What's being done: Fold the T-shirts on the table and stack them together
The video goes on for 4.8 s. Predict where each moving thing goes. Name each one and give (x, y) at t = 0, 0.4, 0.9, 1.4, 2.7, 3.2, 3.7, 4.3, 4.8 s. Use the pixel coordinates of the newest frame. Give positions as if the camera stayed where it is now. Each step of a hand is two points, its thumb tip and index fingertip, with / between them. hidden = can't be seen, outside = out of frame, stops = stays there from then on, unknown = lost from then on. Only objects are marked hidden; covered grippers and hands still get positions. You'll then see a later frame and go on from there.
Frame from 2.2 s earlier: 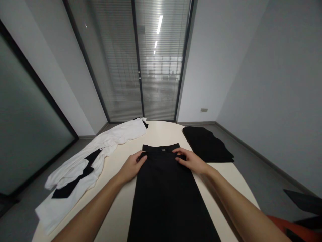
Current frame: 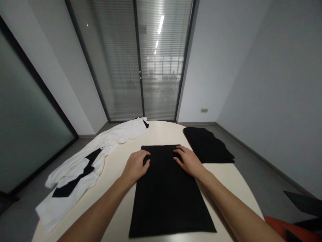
plain black T-shirt: (167, 183) (165, 170) (166, 159) (163, 154) (166, 172) (167, 191) (168, 198) stops
left hand: (148, 162)/(151, 156) (147, 163)/(151, 154) (155, 172)/(160, 164) (157, 186)/(165, 167) (155, 166)/(158, 164) (152, 166)/(154, 159) (144, 159)/(145, 151) (143, 161)/(145, 156) (143, 159)/(144, 156)
right hand: (175, 158)/(173, 153) (171, 164)/(171, 154) (169, 166)/(167, 160) (170, 164)/(168, 153) (171, 172)/(167, 160) (173, 163)/(169, 156) (179, 157)/(176, 154) (180, 158)/(179, 155) (181, 156)/(180, 155)

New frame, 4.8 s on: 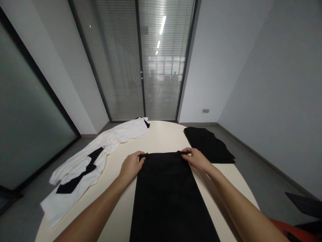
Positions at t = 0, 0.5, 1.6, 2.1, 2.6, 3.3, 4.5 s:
plain black T-shirt: (168, 195) (167, 188) (169, 169) (168, 171) (166, 171) (164, 172) (169, 167)
left hand: (144, 158)/(145, 155) (143, 148)/(142, 146) (146, 174)/(147, 170) (144, 189)/(147, 184) (146, 157)/(144, 165) (158, 185)/(161, 160) (159, 171)/(163, 160)
right hand: (182, 156)/(180, 154) (182, 147)/(182, 145) (196, 162)/(192, 160) (198, 180)/(191, 176) unknown

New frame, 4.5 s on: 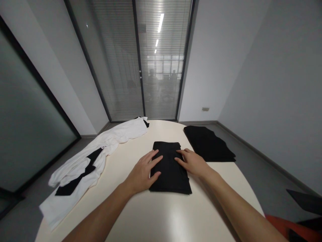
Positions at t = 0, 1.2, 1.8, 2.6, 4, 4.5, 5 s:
plain black T-shirt: (169, 167) (172, 177) (173, 177) (172, 174) (208, 141) stops
left hand: (158, 171)/(163, 160) (164, 185)/(167, 163) (169, 198)/(172, 169) (165, 177)/(164, 160) (155, 166)/(154, 158) stops
right hand: (176, 157)/(176, 152) (175, 159)/(181, 161) (175, 159)/(181, 160) (177, 156)/(181, 157) (209, 130)/(215, 127) (212, 134)/(220, 135) (196, 134)/(202, 128)

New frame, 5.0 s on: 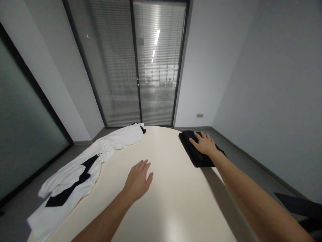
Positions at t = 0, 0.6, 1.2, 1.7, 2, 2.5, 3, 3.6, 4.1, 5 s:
plain white T-shirt: (98, 151) (98, 151) (97, 150) (102, 153) (110, 160) (123, 170) (134, 171) (138, 178) (141, 183) (139, 185)
left hand: (151, 173)/(150, 164) (140, 164)/(139, 157) (115, 158)/(108, 152) (133, 160)/(137, 151) (138, 165)/(141, 156) (159, 191)/(161, 191) (154, 179)/(157, 177) (155, 175)/(156, 165) (145, 166)/(150, 163) (144, 162)/(145, 155)
right hand: (190, 140)/(195, 134) (177, 145)/(177, 144) (171, 157)/(169, 154) (171, 157)/(170, 154) (171, 157)/(169, 153) (171, 157)/(169, 154) (165, 158)/(165, 164) (164, 158)/(162, 153) (161, 164)/(157, 154) (163, 161)/(158, 154)

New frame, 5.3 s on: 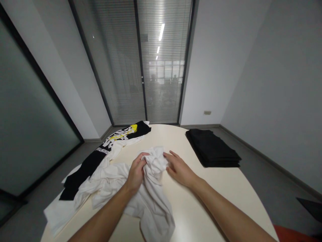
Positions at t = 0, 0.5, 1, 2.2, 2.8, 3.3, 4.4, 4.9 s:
plain white T-shirt: (146, 184) (143, 179) (141, 179) (148, 167) (151, 160) (155, 163) (157, 160) (156, 166)
left hand: (149, 160)/(149, 158) (135, 150)/(138, 148) (129, 147)/(132, 147) (139, 151)/(133, 144) (142, 162)/(144, 155) (148, 162)/(144, 155) (142, 160)/(142, 155) unknown
right hand: (170, 168)/(162, 156) (179, 150)/(182, 156) (180, 172)/(177, 166) (185, 146)/(190, 135) (184, 154)/(180, 151) (190, 151)/(187, 151) (180, 159)/(178, 154) (173, 167)/(173, 161)

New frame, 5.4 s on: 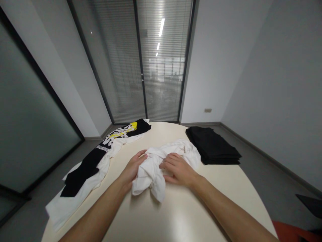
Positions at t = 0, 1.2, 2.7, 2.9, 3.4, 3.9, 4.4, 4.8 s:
plain white T-shirt: (159, 165) (165, 154) (164, 151) (163, 149) (163, 147) (169, 173) (168, 188) (168, 188)
right hand: (163, 175)/(160, 169) (181, 146)/(182, 146) (196, 137)/(202, 132) (200, 135)/(203, 132) (213, 131)/(216, 130) unknown

